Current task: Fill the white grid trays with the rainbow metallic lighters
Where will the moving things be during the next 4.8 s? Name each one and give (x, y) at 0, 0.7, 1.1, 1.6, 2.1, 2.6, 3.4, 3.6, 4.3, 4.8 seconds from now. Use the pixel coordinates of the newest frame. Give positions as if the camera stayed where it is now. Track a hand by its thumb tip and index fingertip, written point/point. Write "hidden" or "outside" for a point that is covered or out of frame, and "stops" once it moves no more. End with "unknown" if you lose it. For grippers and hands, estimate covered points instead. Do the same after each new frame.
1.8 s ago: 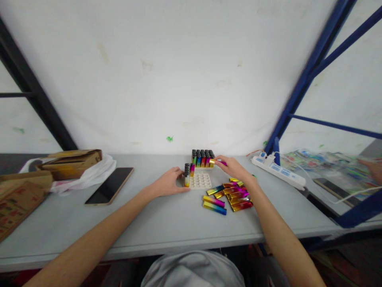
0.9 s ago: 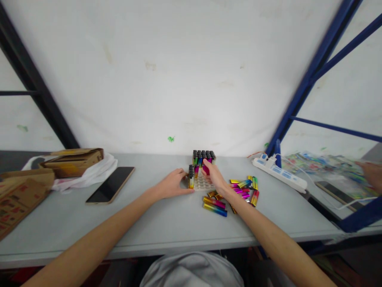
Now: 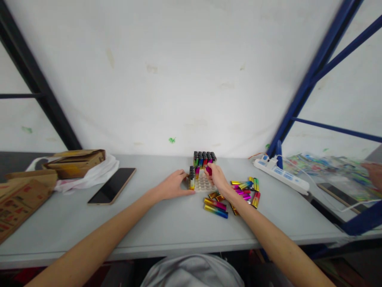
pink and gold lighter: (209, 171) (198, 174) (197, 174) (193, 172) stops
pink and gold lighter: hidden hidden hidden hidden hidden (243, 181) (226, 165) (221, 161) (208, 167) (208, 169)
right hand: (207, 161)/(208, 174) (199, 169)/(200, 171) (198, 173)/(199, 176) (218, 171)/(217, 173) (252, 195)/(245, 186) (238, 184)/(232, 181) unknown

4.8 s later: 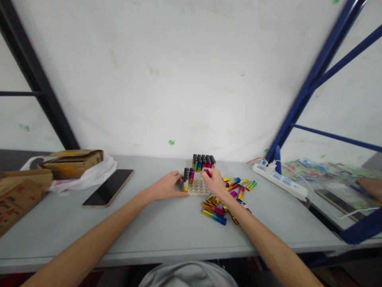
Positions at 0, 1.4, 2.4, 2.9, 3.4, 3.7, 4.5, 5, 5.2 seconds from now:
pink and gold lighter: (208, 173) (192, 180) (192, 180) (192, 180) (192, 180) (192, 180) (192, 180) hidden hidden
red and gold lighter: hidden hidden (220, 190) (212, 166) (208, 170) (211, 176) (199, 184) (192, 183) (191, 183)
right hand: (201, 171)/(207, 178) (199, 178)/(201, 181) (222, 194)/(222, 190) (212, 160)/(210, 163) (201, 170)/(204, 177) (203, 173)/(210, 181) (197, 178)/(204, 185) (190, 186)/(196, 188) (202, 177)/(205, 182)

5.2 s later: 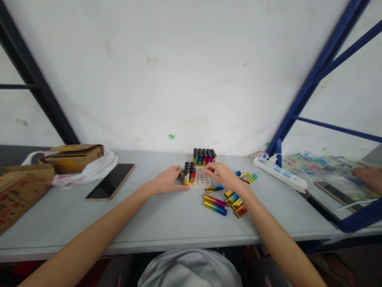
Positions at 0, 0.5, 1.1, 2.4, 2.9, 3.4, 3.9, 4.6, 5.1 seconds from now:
blue and gold lighter: (236, 174) (239, 174) (241, 174) (208, 170) (201, 173) (192, 179) stops
yellow-gold lighter: hidden hidden hidden (229, 172) (229, 172) (229, 172) (237, 169) (234, 153) (209, 162)
right hand: (203, 171)/(205, 176) (232, 172)/(230, 170) (236, 178)/(233, 177) (201, 168)/(208, 177) (199, 171)/(202, 177) (193, 180)/(197, 184) (232, 168)/(230, 166) (237, 143)/(234, 148) (204, 158)/(210, 170)

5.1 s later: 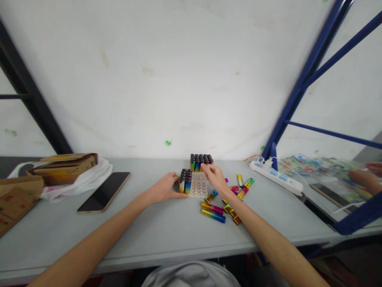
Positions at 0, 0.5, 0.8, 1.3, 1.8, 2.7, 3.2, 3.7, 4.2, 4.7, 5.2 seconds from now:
yellow-gold lighter: (206, 167) (201, 170) (199, 176) (194, 177) (194, 177) (194, 177) (194, 177) hidden hidden hidden hidden
pink and gold lighter: (224, 180) (224, 180) (224, 180) (224, 180) (219, 179) (210, 170) (208, 171) (195, 180) stops
right hand: (201, 164)/(207, 175) (199, 168)/(200, 175) (196, 171)/(202, 178) (194, 181)/(196, 179) (223, 182)/(221, 179) (202, 167)/(207, 177) (202, 169)/(206, 176) (197, 175)/(202, 181) (203, 175)/(207, 179) (240, 181)/(237, 179) (244, 194)/(242, 193)

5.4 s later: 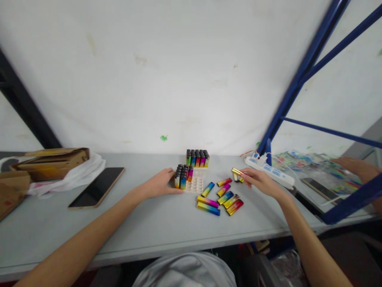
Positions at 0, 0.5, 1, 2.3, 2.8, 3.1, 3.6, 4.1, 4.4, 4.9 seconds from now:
red and gold lighter: (238, 172) (207, 159) (202, 169) (189, 177) stops
blue and gold lighter: (225, 198) (225, 198) (225, 198) (225, 198) (225, 198) (225, 198) (224, 198) (225, 188) (226, 181) (227, 172)
light blue and gold lighter: (208, 190) (208, 190) (208, 190) (208, 190) (208, 190) (208, 190) (208, 190) (211, 183) stops
magenta and gold lighter: (208, 202) (208, 202) (208, 202) (208, 202) (208, 202) (208, 202) (208, 202) (208, 194) (211, 191) (215, 191)
blue and gold lighter: (208, 208) (208, 208) (208, 208) (208, 208) (208, 208) (208, 208) (208, 208) (214, 197) (218, 193) hidden
red and gold lighter: (235, 207) (235, 207) (235, 207) (235, 207) (235, 207) (235, 207) (231, 203) (234, 198) (235, 195) (237, 190)
pink and gold lighter: (223, 190) (223, 190) (223, 190) (223, 190) (223, 190) (223, 190) (221, 193) (221, 188) (221, 186) (221, 182)
yellow-gold lighter: (235, 175) (235, 175) (235, 175) (235, 175) (235, 175) (234, 173) (230, 182) (226, 171) stops
green and gold lighter: (243, 178) (243, 178) (243, 178) (243, 178) (242, 179) (240, 178) (233, 175) (235, 177) stops
right hand: (242, 176)/(236, 176) (208, 151)/(204, 158) (201, 158)/(205, 172) (186, 179)/(196, 182) (235, 167)/(241, 166) (229, 173)/(231, 171) (220, 202)/(216, 182) (215, 200)/(208, 183) (219, 196)/(215, 186) (222, 170)/(219, 169)

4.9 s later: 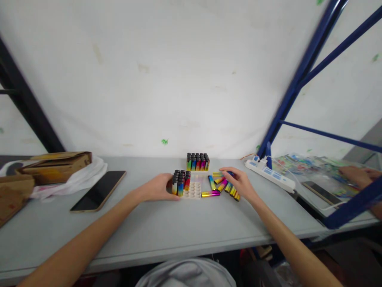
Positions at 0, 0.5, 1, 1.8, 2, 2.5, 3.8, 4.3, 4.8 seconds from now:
white grid tray: (187, 191) (196, 189) (193, 190) stops
blue and gold lighter: (227, 175) (210, 162) (205, 174) (195, 181) (194, 182) (191, 183) stops
light blue and gold lighter: (212, 183) (212, 183) (212, 183) (212, 183) (212, 183) (212, 183) (212, 183) (212, 182) (209, 171)
left hand: (182, 199)/(175, 187) (192, 197)/(184, 186) (187, 198)/(179, 186) stops
right hand: (222, 174)/(220, 172) (207, 157)/(205, 162) (198, 171)/(204, 180) (193, 178)/(198, 184) (192, 183)/(197, 187) (191, 186)/(192, 184) (222, 176)/(219, 174) (210, 175)/(215, 177) (204, 167)/(205, 169)

